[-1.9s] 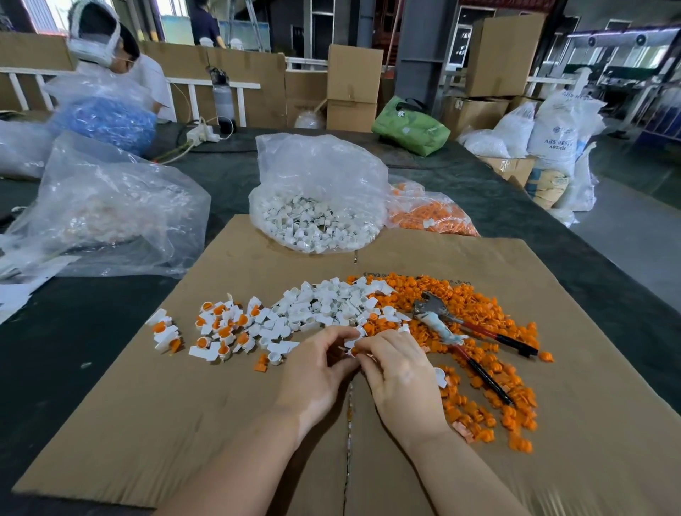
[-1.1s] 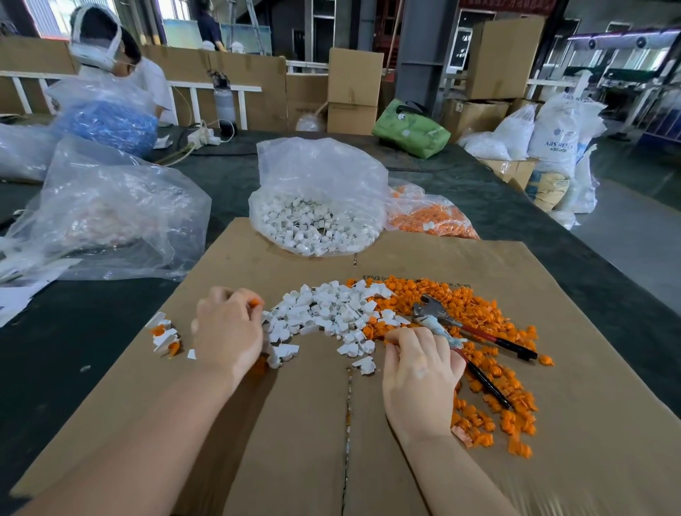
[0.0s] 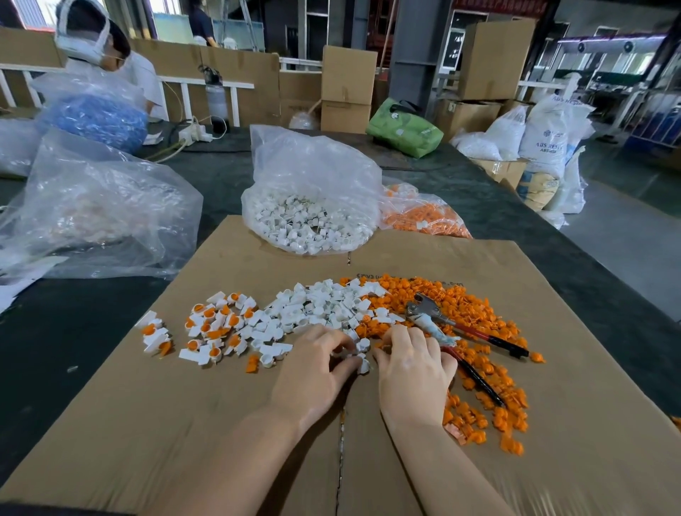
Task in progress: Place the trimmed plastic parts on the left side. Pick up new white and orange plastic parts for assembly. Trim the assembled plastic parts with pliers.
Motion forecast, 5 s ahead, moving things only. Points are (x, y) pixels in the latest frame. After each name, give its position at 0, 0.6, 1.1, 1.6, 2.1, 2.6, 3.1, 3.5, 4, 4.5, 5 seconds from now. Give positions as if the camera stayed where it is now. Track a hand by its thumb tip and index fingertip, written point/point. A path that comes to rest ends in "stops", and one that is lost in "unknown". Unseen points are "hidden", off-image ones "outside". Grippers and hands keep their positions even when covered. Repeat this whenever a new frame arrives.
pliers with red and black handles: (447, 333) (447, 333) (447, 333) (447, 333) (447, 333) (447, 333) (447, 333) (443, 332) (391, 331) (375, 345) (379, 348)
small white plastic housing: (343, 350) (349, 356) (353, 337) (360, 345) (354, 342) (349, 341) (348, 339) (349, 336) (340, 314) (331, 312) (332, 315)
small orange plastic cap: hidden hidden (367, 343) (363, 352) (359, 347) (357, 347) (356, 345) (356, 342) (346, 318) stops
left hand: (363, 350)/(359, 342) (370, 360)/(362, 351) (358, 335)/(363, 324) (359, 349)/(361, 347) (350, 341)/(357, 334) (353, 338)/(359, 332) (353, 336)/(355, 327) (351, 335)/(354, 329) (342, 317)/(342, 308) (329, 312)/(331, 307) (332, 316)/(333, 309)
right hand: (378, 345)/(387, 341) (377, 348)/(383, 353) (373, 344)/(372, 342) (366, 360)/(373, 363) (363, 355)/(358, 331) (360, 351)/(353, 333) (372, 347)/(380, 322) (449, 346)/(466, 334) (386, 339)/(402, 363) (375, 363)/(386, 377) (367, 353)/(385, 361)

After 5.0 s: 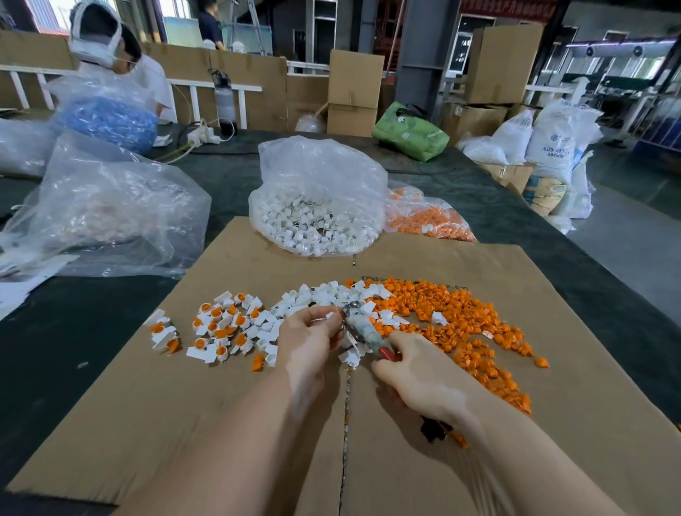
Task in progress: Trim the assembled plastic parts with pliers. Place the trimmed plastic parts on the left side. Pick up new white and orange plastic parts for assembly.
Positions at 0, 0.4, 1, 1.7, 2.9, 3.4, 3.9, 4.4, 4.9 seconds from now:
pliers with red and black handles: (383, 349) (402, 345) (441, 335) (448, 339) stops
small white plastic housing: (337, 316) (343, 324) (355, 336) (363, 348) (364, 349) (334, 327) (356, 349) (254, 303) hidden
small orange plastic cap: (349, 322) (348, 324) (355, 342) (362, 356) (364, 357) (336, 327) (356, 355) (250, 306) hidden
left hand: (337, 317)/(338, 311) (340, 324)/(345, 321) (352, 332)/(363, 325) (373, 367)/(372, 334) (370, 360)/(372, 337) (345, 330)/(351, 322) (364, 360)/(367, 336) (245, 307)/(253, 301) (339, 335)/(336, 322)
right hand: (371, 354)/(389, 363) (379, 353)/(403, 338) (420, 340)/(453, 320) (373, 360)/(373, 361) (388, 352)/(375, 343) (392, 361)/(380, 349) (384, 363)/(374, 355) (395, 362)/(383, 351) (400, 358)/(391, 342)

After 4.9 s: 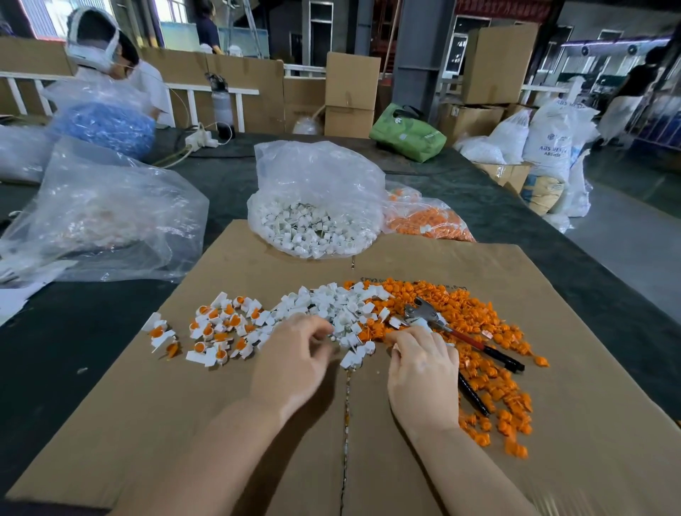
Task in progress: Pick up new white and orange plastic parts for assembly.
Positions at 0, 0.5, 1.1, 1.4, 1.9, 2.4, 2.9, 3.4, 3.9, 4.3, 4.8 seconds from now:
small white plastic housing: hidden hidden (355, 347) (358, 349) (362, 343) (363, 347) (363, 345) (360, 346) (361, 344) (359, 345) (353, 333)
small orange plastic cap: hidden hidden hidden hidden (372, 347) (370, 350) (367, 350) (366, 353) (367, 351) (366, 350) (361, 339)
left hand: (338, 336)/(336, 323) (365, 353)/(351, 348) (364, 352)/(363, 342) (365, 353)/(365, 358) (358, 339)/(361, 345) (366, 351)/(360, 342) (359, 341)/(366, 338) (356, 344)/(365, 338) (363, 344)/(366, 338) (363, 346)/(365, 339) (359, 332)/(357, 327)
right hand: (400, 358)/(391, 343) (384, 333)/(386, 319) (386, 357)/(379, 351) (386, 352)/(382, 348) (376, 351)/(377, 353) (372, 357)/(379, 366) (365, 360)/(373, 367) (367, 358)/(363, 336) (367, 357)/(365, 336) (365, 360)/(365, 340) (439, 347)/(457, 337)

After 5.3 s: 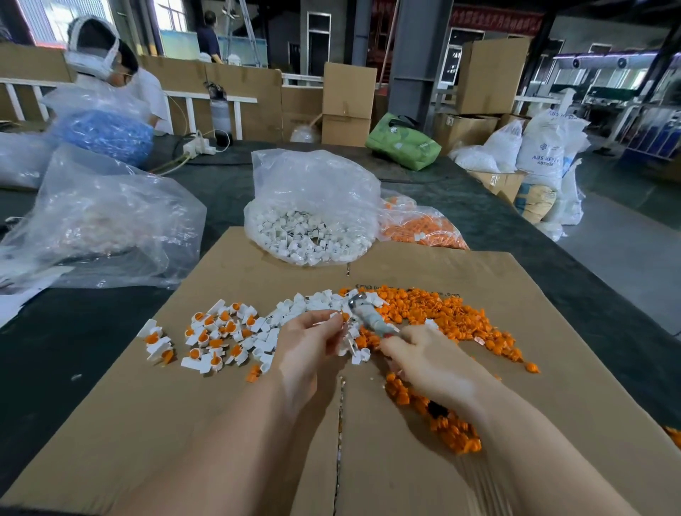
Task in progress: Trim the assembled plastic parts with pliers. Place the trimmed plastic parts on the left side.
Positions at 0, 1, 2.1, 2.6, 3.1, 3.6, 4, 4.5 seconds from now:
pliers with red and black handles: (388, 335) (380, 357) (437, 347) stops
small white plastic housing: (338, 316) (334, 321) (349, 354) (345, 354) (345, 360) (339, 359) (340, 351) (336, 350)
small orange plastic cap: (345, 317) hidden (350, 360) (345, 361) (347, 367) (343, 365) (340, 359) (336, 357)
left hand: (341, 318)/(341, 316) (337, 325)/(337, 321) (341, 341)/(347, 330) (355, 366)/(355, 342) (361, 372)/(362, 352) (353, 371)/(355, 353) (351, 365)/(348, 340) (348, 361)/(343, 339)
right hand: (382, 337)/(395, 360) (363, 349)/(381, 370) (370, 363)/(367, 345) (361, 365)/(355, 353) (360, 366)/(349, 367) (355, 367)/(345, 359) (366, 359)/(356, 349) (362, 369)/(349, 357)

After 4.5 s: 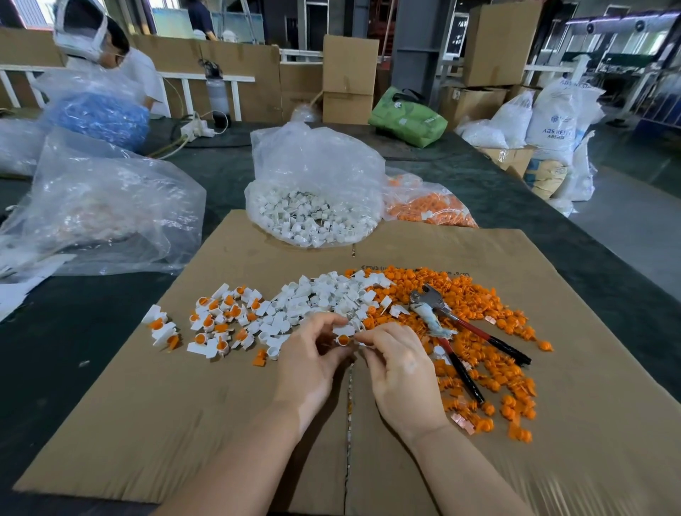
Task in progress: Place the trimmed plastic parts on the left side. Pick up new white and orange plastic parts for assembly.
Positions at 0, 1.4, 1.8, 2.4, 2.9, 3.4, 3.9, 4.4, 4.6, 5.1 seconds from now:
small white plastic housing: (344, 332) (258, 293) hidden hidden hidden hidden hidden hidden hidden hidden
small orange plastic cap: (344, 339) (259, 301) hidden hidden hidden hidden hidden hidden hidden hidden
left hand: (356, 344)/(351, 322) (261, 297)/(254, 275) (359, 334)/(353, 316) (370, 333)/(359, 329) (372, 332)/(370, 319) (368, 328)/(369, 324) (363, 330)/(370, 320) (368, 337)/(373, 328) (359, 329)/(366, 318) (358, 328)/(369, 316)
right hand: (370, 351)/(357, 339) (399, 352)/(392, 340) (396, 370)/(397, 353) (391, 352)/(383, 335) (394, 346)/(393, 320) (385, 336)/(379, 332) (374, 336)/(373, 340) (377, 348)/(383, 361) (365, 341)/(370, 344) (368, 339)/(366, 319)

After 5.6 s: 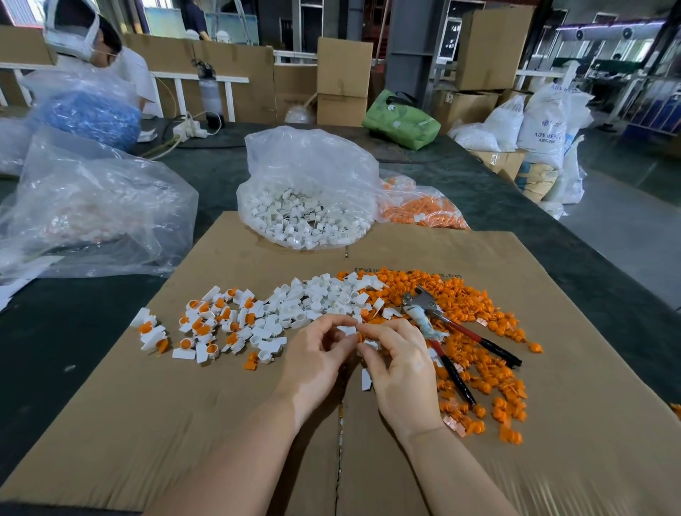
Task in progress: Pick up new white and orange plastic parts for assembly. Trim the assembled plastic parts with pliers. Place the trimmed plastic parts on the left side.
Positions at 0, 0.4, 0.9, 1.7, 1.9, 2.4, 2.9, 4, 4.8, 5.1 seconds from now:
pliers with red and black handles: (439, 331) (442, 328) (440, 326) (383, 330) (384, 333) (388, 343) (423, 320) (433, 328) stops
small white plastic housing: (349, 331) (348, 326) (344, 322) (333, 299) (332, 298) (335, 307) (334, 318) (354, 337) (354, 351) (355, 353)
small orange plastic cap: (359, 337) (357, 332) (354, 328) hidden hidden hidden (340, 323) (354, 344) hidden hidden
left hand: (356, 331)/(360, 320) (354, 326)/(356, 315) (351, 322)/(353, 312) (334, 303)/(333, 292) (337, 301)/(333, 291) (339, 313)/(337, 303) (334, 319)/(336, 306) (365, 348)/(369, 327) (362, 351)/(368, 330) (363, 352)/(372, 334)
right hand: (360, 342)/(357, 322) (430, 328)/(453, 315) (438, 326)/(452, 327) (372, 344)/(389, 360) (368, 345)/(387, 355) (371, 340)/(396, 354) (404, 323)/(433, 309) (371, 344)/(364, 332) (363, 354)/(367, 355) (364, 358)/(372, 361)

